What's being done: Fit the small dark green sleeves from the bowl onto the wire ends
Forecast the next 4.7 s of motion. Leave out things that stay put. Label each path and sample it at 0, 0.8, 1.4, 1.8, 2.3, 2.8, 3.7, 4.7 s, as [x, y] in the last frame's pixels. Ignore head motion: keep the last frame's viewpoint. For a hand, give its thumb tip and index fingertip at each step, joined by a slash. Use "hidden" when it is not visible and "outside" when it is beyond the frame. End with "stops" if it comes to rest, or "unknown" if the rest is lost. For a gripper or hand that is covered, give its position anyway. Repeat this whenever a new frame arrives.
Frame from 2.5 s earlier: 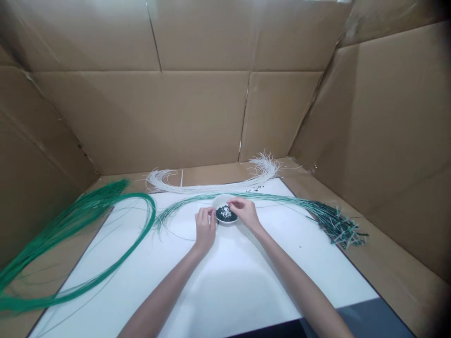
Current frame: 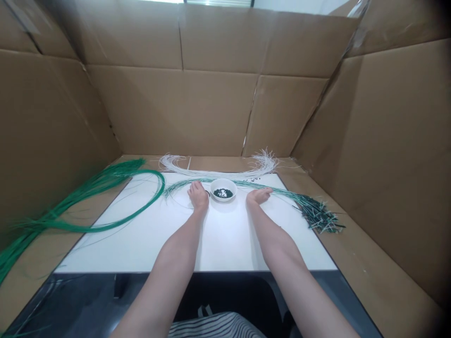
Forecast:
thin green wire with dark sleeves: [205, 193] [207, 189] [215, 190] [216, 189] [218, 189] stops
left hand: [200, 184]/[201, 184] [205, 183]/[206, 184] [218, 190]/[220, 189] [219, 189]/[221, 188] [221, 190]/[223, 188] stops
right hand: [260, 184]/[264, 184] [250, 183]/[249, 182] [230, 186]/[230, 185] stops

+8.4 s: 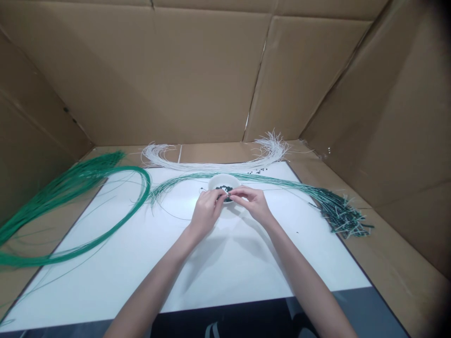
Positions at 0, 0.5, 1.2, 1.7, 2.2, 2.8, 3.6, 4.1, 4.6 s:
thin green wire with dark sleeves: [223, 194] [223, 195] [220, 192] [218, 192] [218, 194] [218, 192] [214, 184] [209, 189] [200, 195]
left hand: [224, 198]/[227, 197] [225, 199]/[227, 198] [221, 197]/[223, 190] [219, 198]/[223, 190] [219, 197]/[222, 193] [219, 195]/[221, 194] [211, 191]/[211, 184] [206, 191]/[209, 195] [191, 201]/[193, 201]
right hand: [232, 197]/[229, 195] [232, 198]/[228, 197] [234, 196]/[232, 194] [234, 194]/[233, 194] [233, 196]/[230, 195] [238, 191]/[235, 192] [258, 177]/[256, 176] [274, 172]/[273, 172] [275, 175]/[272, 175]

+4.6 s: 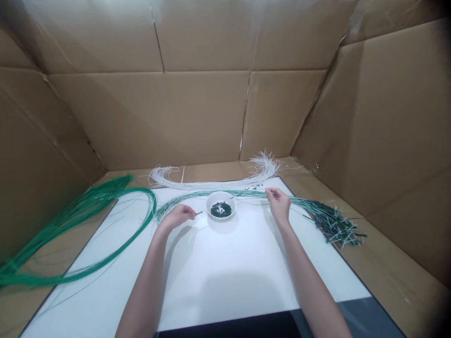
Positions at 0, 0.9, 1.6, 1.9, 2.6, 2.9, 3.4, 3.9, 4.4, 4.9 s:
thin green wire with dark sleeves: [202, 210] [200, 206] [209, 198] [211, 198] [211, 197] [210, 200] [210, 200] [213, 197] [221, 204] [223, 208]
left hand: [195, 216]/[196, 217] [197, 206]/[198, 208] [177, 196]/[178, 197] [198, 203]/[200, 195] [203, 201]/[204, 201] [207, 201]/[208, 203] [207, 202]/[208, 204] [194, 197]/[195, 199] [218, 210]/[221, 206] [221, 214]/[224, 211]
right hand: [268, 189]/[266, 189] [204, 206]/[201, 207] [225, 202]/[223, 203] [225, 203]/[222, 203] [224, 209]/[222, 196] [212, 203]/[207, 201] [211, 206]/[206, 198] [221, 203]/[217, 199] [226, 208]/[223, 203] [228, 210]/[225, 208]

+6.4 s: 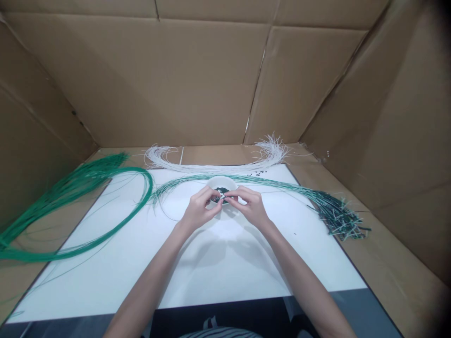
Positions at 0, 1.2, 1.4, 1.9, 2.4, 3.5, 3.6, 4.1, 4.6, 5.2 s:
thin green wire with dark sleeves: [222, 195] [219, 186] [214, 185] [216, 193] [215, 194] [214, 198] [215, 197] [215, 197] [215, 199] [214, 200]
left hand: [220, 201]/[221, 199] [205, 192]/[206, 191] [199, 190]/[200, 186] [221, 196]/[223, 198] [221, 195]/[224, 196] [221, 194]/[222, 196] [221, 194]/[222, 196] [220, 194]/[222, 195] [222, 196]/[224, 197] [221, 196]/[223, 201]
right hand: [229, 199]/[225, 196] [236, 193]/[235, 182] [240, 189]/[238, 189] [232, 193]/[232, 193] [234, 192]/[233, 190] [237, 193]/[233, 193] [237, 193]/[233, 193] [233, 192]/[232, 187] [234, 191]/[233, 192] [235, 189]/[234, 192]

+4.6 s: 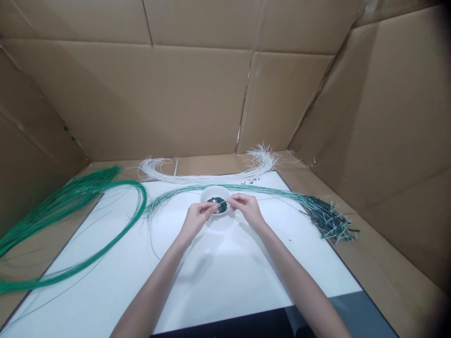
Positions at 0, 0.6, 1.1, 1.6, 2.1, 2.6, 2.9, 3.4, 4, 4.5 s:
thin green wire with dark sleeves: [211, 209] [210, 211] [208, 211] [208, 211] [207, 210] [204, 225] [201, 229] [204, 228] [203, 227] [206, 221]
left hand: [217, 206]/[220, 207] [217, 207]/[218, 211] [216, 206]/[218, 209] [216, 206]/[218, 208] [213, 207]/[216, 208] [218, 209]/[220, 214] [218, 212]/[220, 215] [218, 215]/[221, 216] [219, 212]/[221, 218] [218, 211]/[222, 212]
right hand: [229, 201]/[228, 202] [229, 199]/[228, 201] [223, 206]/[224, 196] [221, 207]/[217, 206] [217, 214]/[210, 205] [223, 210]/[217, 210] stops

